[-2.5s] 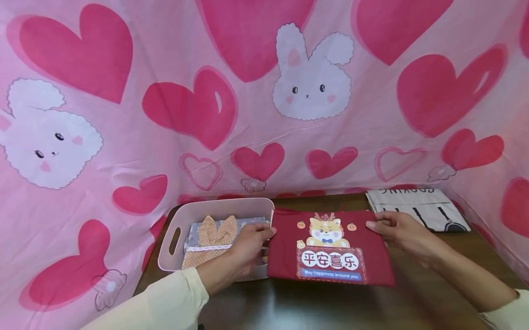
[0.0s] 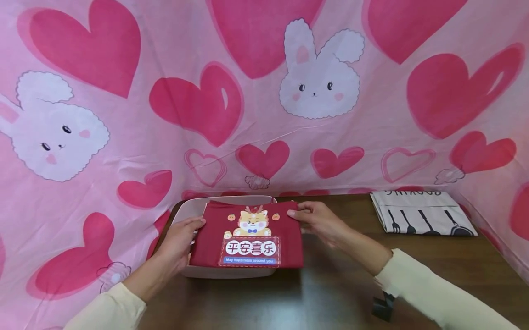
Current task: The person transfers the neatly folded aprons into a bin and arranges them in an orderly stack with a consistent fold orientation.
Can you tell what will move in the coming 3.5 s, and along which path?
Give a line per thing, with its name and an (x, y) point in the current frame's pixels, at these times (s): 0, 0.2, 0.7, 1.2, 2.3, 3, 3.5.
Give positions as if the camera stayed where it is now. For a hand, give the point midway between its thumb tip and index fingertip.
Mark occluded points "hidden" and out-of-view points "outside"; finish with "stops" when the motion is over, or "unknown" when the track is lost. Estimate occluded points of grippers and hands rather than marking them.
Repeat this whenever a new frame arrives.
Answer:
red apron with cartoon dog print: (248, 235) (243, 235) (228, 230) (219, 227) (219, 227) (230, 242) (230, 242)
left hand: (205, 222) (200, 222) (188, 217) (182, 214) (183, 215) (188, 219) (267, 211)
right hand: (290, 212) (283, 212) (270, 212) (262, 208) (261, 209) (270, 210) (332, 195)

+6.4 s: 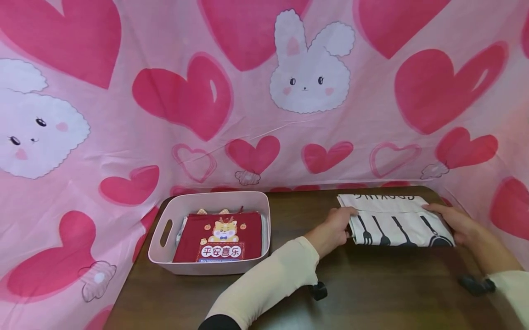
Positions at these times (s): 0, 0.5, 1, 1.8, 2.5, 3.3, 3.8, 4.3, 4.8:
white apron with utensil print: (395, 221) (389, 219) (374, 221) (345, 217) (316, 214) (291, 213) (271, 214) (245, 218) (221, 220)
left hand: (360, 213) (348, 211) (332, 210) (303, 201) (274, 200) (249, 202) (228, 204) (201, 210) (176, 214)

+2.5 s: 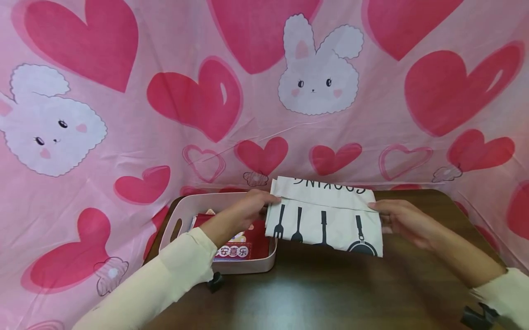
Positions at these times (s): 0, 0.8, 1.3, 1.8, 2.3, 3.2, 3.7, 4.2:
white apron with utensil print: (323, 215) (299, 214) (279, 214) (253, 217) (230, 219) (214, 217) (217, 221) (219, 225)
left hand: (282, 201) (257, 203) (237, 204) (210, 210) (186, 213) (169, 212) (172, 216) (175, 222)
right hand: (370, 207) (344, 203) (323, 202) (297, 203) (275, 205) (258, 204) (259, 209) (261, 214)

